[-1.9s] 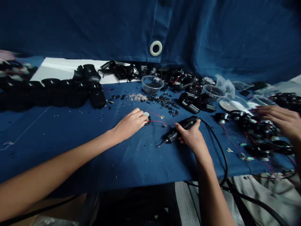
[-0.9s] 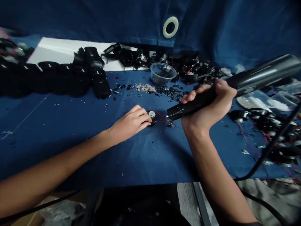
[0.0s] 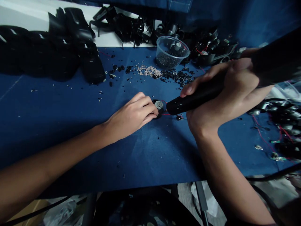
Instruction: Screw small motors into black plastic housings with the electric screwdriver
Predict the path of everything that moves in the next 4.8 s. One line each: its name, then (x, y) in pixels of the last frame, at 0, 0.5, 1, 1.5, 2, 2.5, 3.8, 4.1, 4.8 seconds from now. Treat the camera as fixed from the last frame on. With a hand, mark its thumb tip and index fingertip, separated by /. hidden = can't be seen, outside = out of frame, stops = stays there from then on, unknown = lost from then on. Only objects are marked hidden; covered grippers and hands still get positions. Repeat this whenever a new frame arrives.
black corded electric screwdriver: (238, 78) hidden (253, 58) hidden hidden hidden hidden hidden hidden
right hand: (228, 63)/(231, 57) (212, 58)/(230, 50) (224, 54)/(240, 48) (221, 51)/(227, 42) (226, 52)/(233, 45) unknown

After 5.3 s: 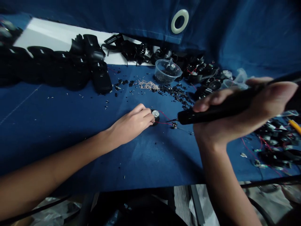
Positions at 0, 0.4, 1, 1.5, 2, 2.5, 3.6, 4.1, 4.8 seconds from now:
black corded electric screwdriver: (242, 102) (231, 131) (221, 125) (194, 120) (191, 122) stops
small motor in round black mount with red wires: (155, 117) (153, 115) (149, 111) (149, 114) (150, 113) (150, 114) (152, 117) (154, 113) (152, 115)
oblong black plastic housing: hidden hidden hidden hidden hidden hidden hidden (123, 40) (137, 35)
left hand: (152, 122)/(153, 123) (150, 121)/(149, 118) (146, 114)/(146, 116) (146, 118)/(146, 119) (147, 118)/(147, 119) (147, 119)/(147, 119) (129, 99)/(129, 99) (126, 47)/(133, 46) (142, 47)/(145, 13)
right hand: (269, 87)/(244, 89) (239, 122)/(223, 123) (224, 118)/(218, 124) (199, 118)/(194, 120) (187, 128)/(186, 131) (170, 118)/(166, 115) (173, 131)/(170, 134) (161, 113)/(155, 108) (152, 117)/(152, 112)

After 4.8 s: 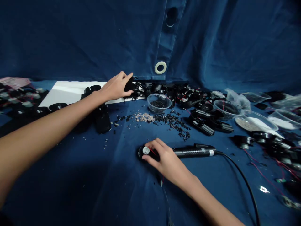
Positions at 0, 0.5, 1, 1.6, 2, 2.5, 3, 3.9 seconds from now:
black corded electric screwdriver: (189, 152) (189, 152) (189, 152) (189, 152) (189, 152) (187, 152) (195, 146) (212, 133)
small motor in round black mount with red wires: (145, 153) (143, 159) (143, 160) (143, 160) (143, 160) (120, 158) (118, 170) (133, 160)
oblong black plastic housing: (128, 86) (124, 160) (130, 162) (131, 161) (135, 159) (137, 167) (133, 173) (146, 160)
left hand: (132, 93)/(132, 73) (130, 172)/(131, 158) (135, 175)/(136, 162) (133, 173)/(138, 161) (142, 165)/(149, 157) (128, 159)/(115, 158) (124, 185)/(129, 154) (155, 111)/(154, 109)
right hand: (145, 156)/(145, 151) (144, 162)/(142, 156) (144, 164)/(140, 157) (141, 171)/(139, 150) (138, 175)/(142, 157) (188, 150)/(188, 159) unknown

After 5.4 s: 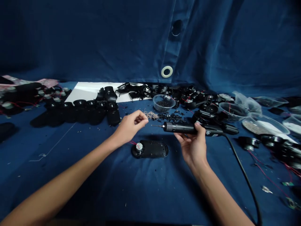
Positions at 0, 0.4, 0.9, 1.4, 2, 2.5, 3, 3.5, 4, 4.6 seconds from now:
black corded electric screwdriver: (193, 129) (185, 130) (183, 131) (183, 131) (184, 133) (194, 135) (189, 134) (182, 120) (184, 122) (149, 109)
left hand: (148, 120)/(147, 121) (145, 130)/(143, 130) (146, 130)/(143, 131) (144, 131)/(143, 132) (146, 133)/(144, 136) (143, 159)/(147, 142) stops
right hand: (196, 123)/(191, 128) (187, 125)/(182, 129) (187, 125)/(180, 130) (186, 125)/(178, 129) (186, 126)/(180, 131) (193, 129)/(187, 131) (185, 129)/(181, 132) (161, 123)/(160, 129) (167, 122)/(165, 129) (132, 125)/(137, 117)

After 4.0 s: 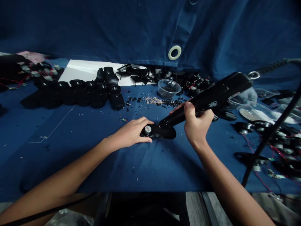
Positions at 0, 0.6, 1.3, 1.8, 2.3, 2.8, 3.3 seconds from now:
black corded electric screwdriver: (205, 102) (172, 86) (174, 89) (174, 88) (168, 87) (177, 93) (224, 92)
small motor in round black mount with red wires: (148, 131) (148, 130) (148, 130) (148, 130) (148, 130) (148, 130) (123, 137)
oblong black plastic housing: (159, 132) (159, 132) (158, 132) (159, 132) (160, 132) (160, 133) (141, 131)
left hand: (153, 141)/(156, 125) (154, 140)/(154, 125) (155, 140)/(152, 125) (155, 140)/(151, 125) (155, 140)/(155, 122) (155, 140)/(154, 126) (135, 144)/(136, 128)
right hand: (186, 102)/(182, 110) (153, 102)/(155, 95) (155, 100)/(159, 101) (157, 100)/(157, 100) (151, 111)/(150, 105) (154, 128)/(153, 127) (183, 106)/(176, 110)

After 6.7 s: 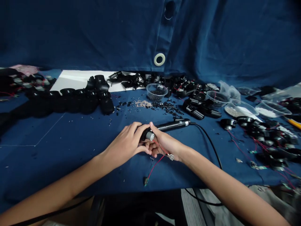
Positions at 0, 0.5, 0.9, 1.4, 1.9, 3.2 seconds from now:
small motor in round black mount with red wires: (148, 135) (136, 115) (135, 119) (135, 122) (135, 122) (134, 118)
left hand: (148, 150)/(149, 127) (137, 120)/(135, 111) (137, 123)/(135, 114) (135, 127)/(137, 118) (136, 128)/(139, 116) (138, 124)/(133, 114)
right hand: (151, 122)/(145, 146) (162, 107)/(161, 112) (164, 109)/(162, 108) (164, 108)/(164, 110) (165, 108)/(163, 108) (137, 117)/(134, 117)

